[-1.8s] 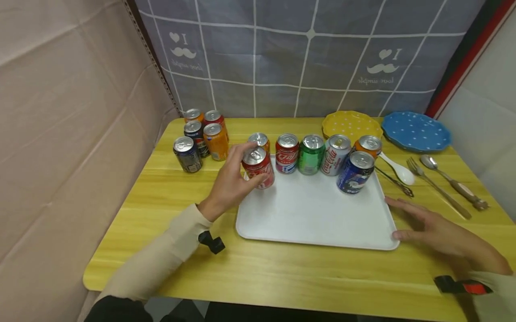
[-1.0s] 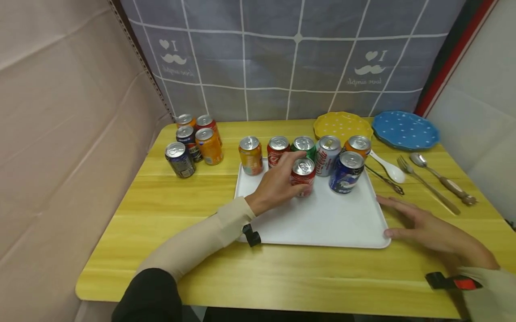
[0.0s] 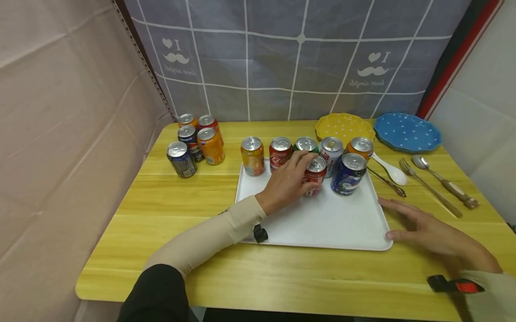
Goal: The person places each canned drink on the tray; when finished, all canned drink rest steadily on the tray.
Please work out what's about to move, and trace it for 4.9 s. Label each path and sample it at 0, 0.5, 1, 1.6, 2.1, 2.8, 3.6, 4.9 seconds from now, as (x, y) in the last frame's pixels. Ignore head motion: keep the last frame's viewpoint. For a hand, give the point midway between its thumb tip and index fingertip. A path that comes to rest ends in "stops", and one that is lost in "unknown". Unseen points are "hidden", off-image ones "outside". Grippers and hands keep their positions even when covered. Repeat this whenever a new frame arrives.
dark blue soda can: (181, 160) (181, 160) (181, 160) (181, 160) (180, 158) (213, 162) (279, 175) (282, 175)
left hand: (321, 170) (319, 170) (267, 157) (189, 139) (177, 149) (213, 155) (282, 170) (281, 167)

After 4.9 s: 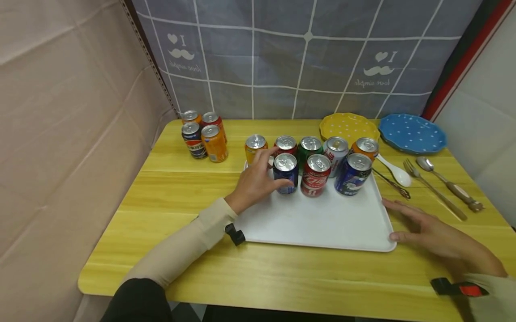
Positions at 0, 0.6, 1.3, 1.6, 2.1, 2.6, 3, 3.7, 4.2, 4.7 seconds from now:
blue Pepsi can: (194, 141) (194, 141) (194, 141) (194, 141) (193, 140) (193, 142) (189, 144) (226, 164) (252, 174) (256, 175)
left hand: (285, 166) (275, 169) (207, 133) (198, 134) (190, 132) (192, 134) (188, 135) (226, 157) (255, 171) (260, 172)

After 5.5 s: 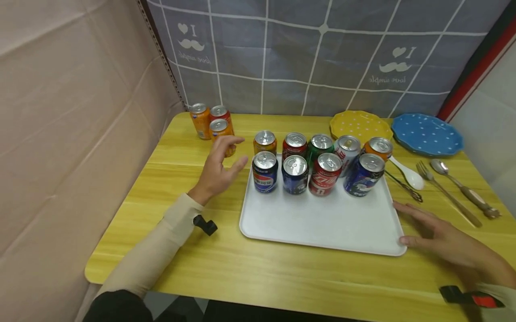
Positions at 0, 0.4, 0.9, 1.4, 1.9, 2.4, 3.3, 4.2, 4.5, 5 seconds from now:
orange soda can: (222, 132) (222, 132) (222, 137) (224, 141) (236, 158) (250, 174) (305, 201) stops
left hand: (245, 148) (222, 130) (223, 130) (223, 133) (234, 152) (252, 171) (311, 203) (309, 201) (301, 201) (249, 170)

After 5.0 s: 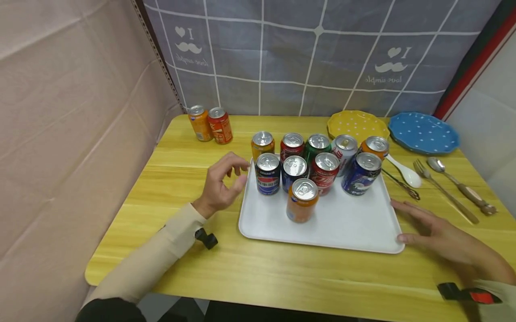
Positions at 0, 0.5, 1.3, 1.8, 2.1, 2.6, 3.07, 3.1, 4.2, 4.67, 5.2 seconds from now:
red soda can: (220, 126) (220, 126) (222, 122) (224, 124) (225, 128) (219, 141) (228, 159) (230, 161) (333, 213) (336, 206) (333, 199)
left hand: (247, 170) (219, 123) (223, 115) (223, 117) (224, 119) (219, 132) (226, 154) (229, 157) (341, 220) (345, 210) (341, 203)

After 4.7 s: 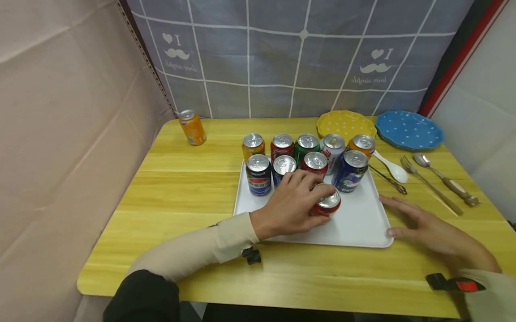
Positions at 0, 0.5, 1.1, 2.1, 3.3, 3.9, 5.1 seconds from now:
orange soda can: (192, 128) (192, 128) (192, 128) (192, 128) (192, 127) (205, 144) (252, 193)
left hand: (334, 206) (331, 200) (290, 177) (195, 119) (194, 119) (211, 147) (258, 197)

